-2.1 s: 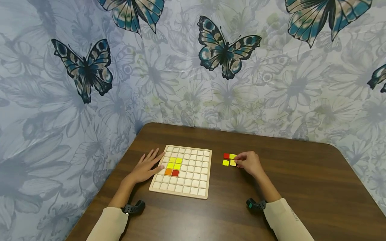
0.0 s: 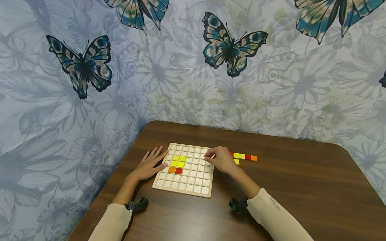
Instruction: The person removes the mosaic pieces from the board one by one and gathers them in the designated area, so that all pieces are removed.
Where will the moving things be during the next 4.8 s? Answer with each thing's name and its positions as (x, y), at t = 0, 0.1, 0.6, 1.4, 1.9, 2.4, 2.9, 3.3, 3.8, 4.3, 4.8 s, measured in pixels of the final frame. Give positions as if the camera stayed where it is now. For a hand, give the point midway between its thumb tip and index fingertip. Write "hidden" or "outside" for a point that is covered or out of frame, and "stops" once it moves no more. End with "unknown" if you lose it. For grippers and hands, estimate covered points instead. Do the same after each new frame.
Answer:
yellow square tile: (182, 159) (182, 159) (182, 159) (182, 159) (182, 159) (181, 159) (181, 159) (182, 159) (187, 159) (192, 159) (197, 162)
right hand: (200, 159) (197, 159) (186, 160) (180, 160) (179, 160) (179, 158) (178, 157) (179, 157) (183, 156) (188, 157) (194, 159)

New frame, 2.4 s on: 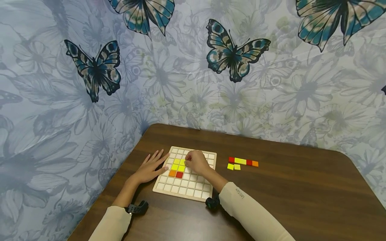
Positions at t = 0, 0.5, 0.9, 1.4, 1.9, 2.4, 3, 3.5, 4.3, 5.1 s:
yellow square tile: (182, 162) (182, 163) (183, 162) (188, 162) (193, 163) (198, 165) (204, 169) (211, 170) (220, 166) (230, 165)
right hand: (180, 161) (179, 160) (180, 160) (185, 159) (189, 161) (195, 163) (201, 167) (208, 167) (218, 164) (228, 163)

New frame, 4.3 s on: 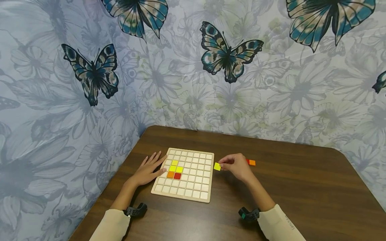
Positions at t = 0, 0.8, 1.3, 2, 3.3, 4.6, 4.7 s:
yellow square tile: (217, 167) (227, 166) (235, 164) (243, 167) (241, 169) stops
right hand: (215, 164) (225, 163) (233, 162) (239, 164) (239, 164) (217, 163) (213, 166)

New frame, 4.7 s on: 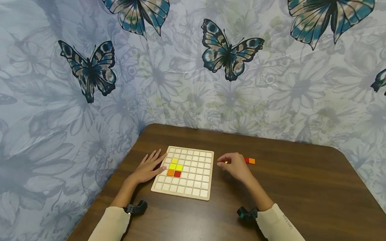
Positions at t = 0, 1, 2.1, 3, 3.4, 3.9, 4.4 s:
right hand: (213, 163) (184, 165) (175, 168) (175, 165) (174, 166) (177, 165) (183, 167)

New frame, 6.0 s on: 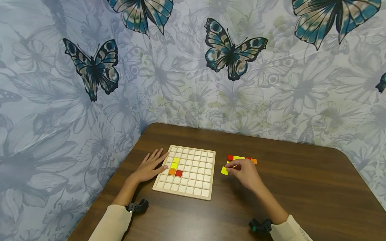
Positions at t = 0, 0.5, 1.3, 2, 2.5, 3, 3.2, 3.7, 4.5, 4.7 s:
yellow square tile: (224, 171) (233, 167) (244, 163) (249, 165) stops
right hand: (221, 169) (230, 165) (241, 161) (246, 163) (247, 165) (246, 165) (247, 163) (242, 159) (219, 169) (212, 171)

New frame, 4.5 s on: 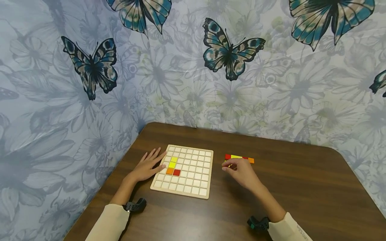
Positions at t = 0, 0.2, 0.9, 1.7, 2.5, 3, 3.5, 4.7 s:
red square tile: (177, 173) (177, 173) (177, 173) (177, 173) (176, 172) (176, 172) (176, 173) (189, 174)
right hand: (217, 168) (209, 170) (187, 171) (176, 172) (174, 173) (173, 171) (172, 170) (186, 172)

